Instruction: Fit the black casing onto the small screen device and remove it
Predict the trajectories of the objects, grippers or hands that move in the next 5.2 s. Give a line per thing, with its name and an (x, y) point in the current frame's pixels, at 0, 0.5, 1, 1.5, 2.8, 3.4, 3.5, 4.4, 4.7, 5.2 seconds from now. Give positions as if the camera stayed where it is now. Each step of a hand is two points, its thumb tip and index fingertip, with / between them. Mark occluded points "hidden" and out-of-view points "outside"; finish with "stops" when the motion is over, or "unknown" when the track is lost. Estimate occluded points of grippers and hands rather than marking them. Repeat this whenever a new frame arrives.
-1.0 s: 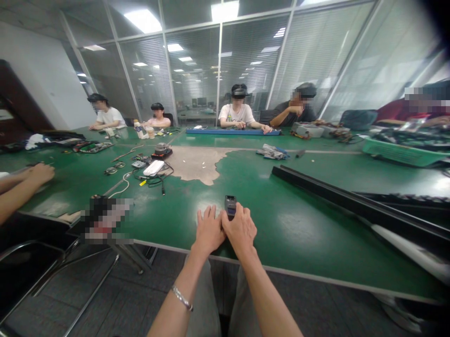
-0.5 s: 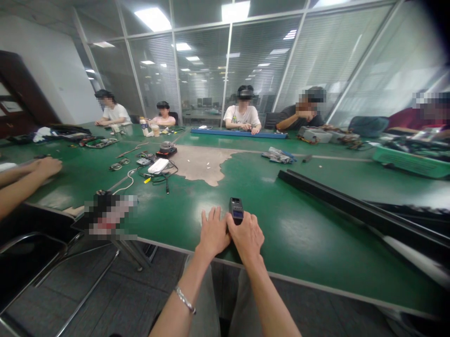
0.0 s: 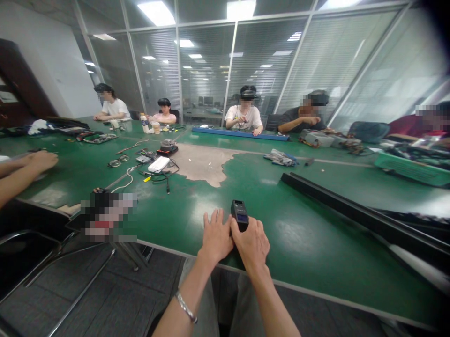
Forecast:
black plastic casing: (240, 214) (240, 214) (241, 211) (246, 207) (266, 218) (266, 218) (266, 218) (266, 218) (264, 218) (248, 210)
right hand: (236, 218)/(245, 222) (236, 218)/(245, 219) (238, 216)/(245, 216) (244, 211)/(252, 211) (264, 222)/(272, 222) (260, 223)/(280, 220) (260, 223)/(280, 219) (263, 226)/(272, 221) (263, 224)/(269, 219) (248, 214)/(252, 212)

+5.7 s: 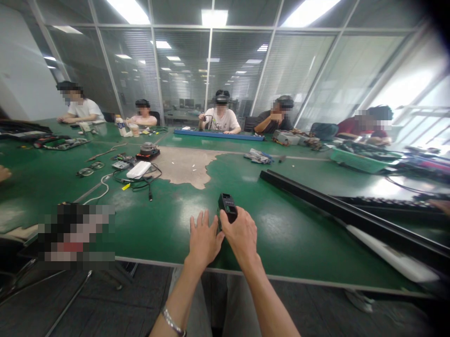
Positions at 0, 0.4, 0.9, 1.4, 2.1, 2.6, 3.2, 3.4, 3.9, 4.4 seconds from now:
black plastic casing: (228, 207) (225, 213) (225, 214) (226, 213) (225, 213) (224, 213) (228, 207) (235, 206) (247, 211) (249, 215)
right hand: (225, 211)/(232, 211) (223, 219)/(231, 216) (223, 218)/(230, 220) (222, 218)/(231, 224) (220, 219)/(231, 222) (221, 217)/(228, 217) (227, 211)/(234, 209) (234, 210)/(241, 208) (247, 216)/(254, 214) (248, 219)/(255, 219)

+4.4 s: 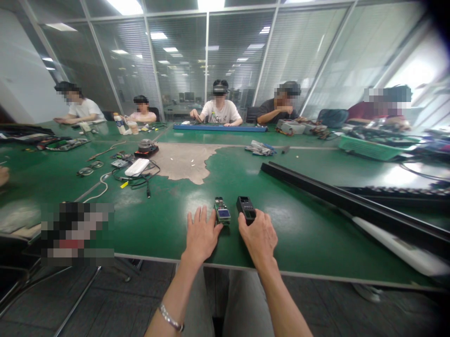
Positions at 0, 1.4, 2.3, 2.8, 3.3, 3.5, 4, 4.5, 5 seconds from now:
black plastic casing: (246, 210) (247, 211) (229, 205) (222, 201) (221, 207) stops
left hand: (221, 224)/(216, 210) (221, 225)/(215, 211) (219, 226)/(216, 212) (216, 226)/(216, 210) (215, 229)/(213, 211) (218, 232)/(213, 211) (219, 233)/(215, 213) (214, 228)/(213, 212) (215, 228)/(213, 212)
right hand: (245, 214)/(253, 213) (244, 217)/(263, 209) (228, 209)/(236, 205) (221, 208)/(228, 205) (217, 213)/(229, 206) (215, 212)/(229, 205) (218, 214)/(226, 211) (216, 215)/(227, 210) (216, 214)/(226, 215)

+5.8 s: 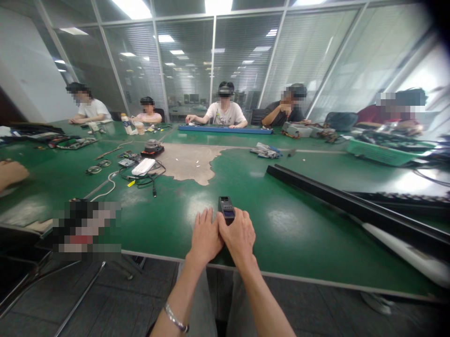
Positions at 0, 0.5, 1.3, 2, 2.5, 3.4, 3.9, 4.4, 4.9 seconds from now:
black plastic casing: (226, 210) (244, 202) (256, 211) (257, 213) (255, 212) (235, 206) (228, 209) stops
right hand: (223, 214)/(233, 210) (244, 207)/(252, 203) (254, 216)/(264, 213) (254, 217)/(268, 212) (254, 219)/(265, 209) (231, 210)/(249, 197) (224, 214)/(240, 201) (224, 218)/(243, 206) (225, 217)/(244, 203)

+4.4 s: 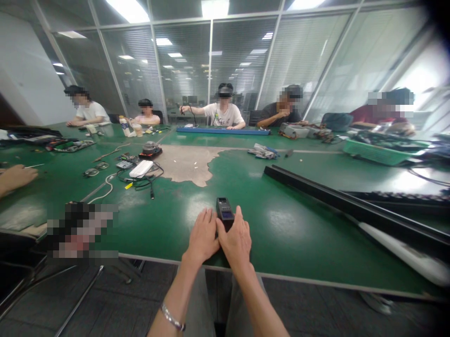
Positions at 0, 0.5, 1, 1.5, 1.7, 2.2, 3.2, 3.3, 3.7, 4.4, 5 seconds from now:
black plastic casing: (225, 212) (227, 212) (226, 212) (230, 206) (235, 205) (252, 209) (251, 213) (251, 213) (251, 213) (242, 207) (230, 206)
right hand: (220, 219)/(240, 206) (222, 218)/(241, 204) (222, 217)/(238, 206) (225, 213)/(244, 199) (230, 211)/(252, 198) (247, 214)/(269, 203) (246, 219)/(271, 208) (246, 219)/(270, 207) (247, 219)/(267, 207) (240, 214)/(263, 201) (227, 213)/(248, 197)

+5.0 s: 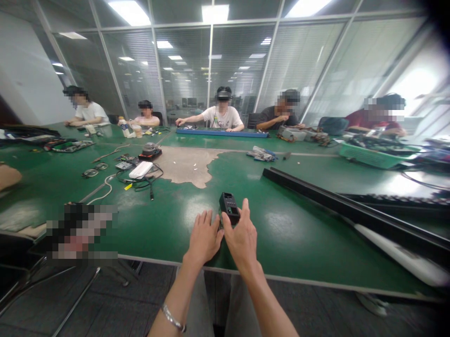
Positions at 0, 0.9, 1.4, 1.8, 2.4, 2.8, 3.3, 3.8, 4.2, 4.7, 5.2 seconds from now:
black plastic casing: (230, 208) (227, 213) (227, 214) (227, 214) (226, 213) (230, 206) (248, 208) (248, 213) stops
right hand: (226, 214)/(248, 199) (220, 221)/(242, 207) (221, 221)/(242, 208) (221, 221)/(242, 207) (222, 217)/(241, 204) (225, 212)/(248, 197) (242, 214)/(267, 200) (245, 217)/(266, 205) (243, 220)/(267, 207) stops

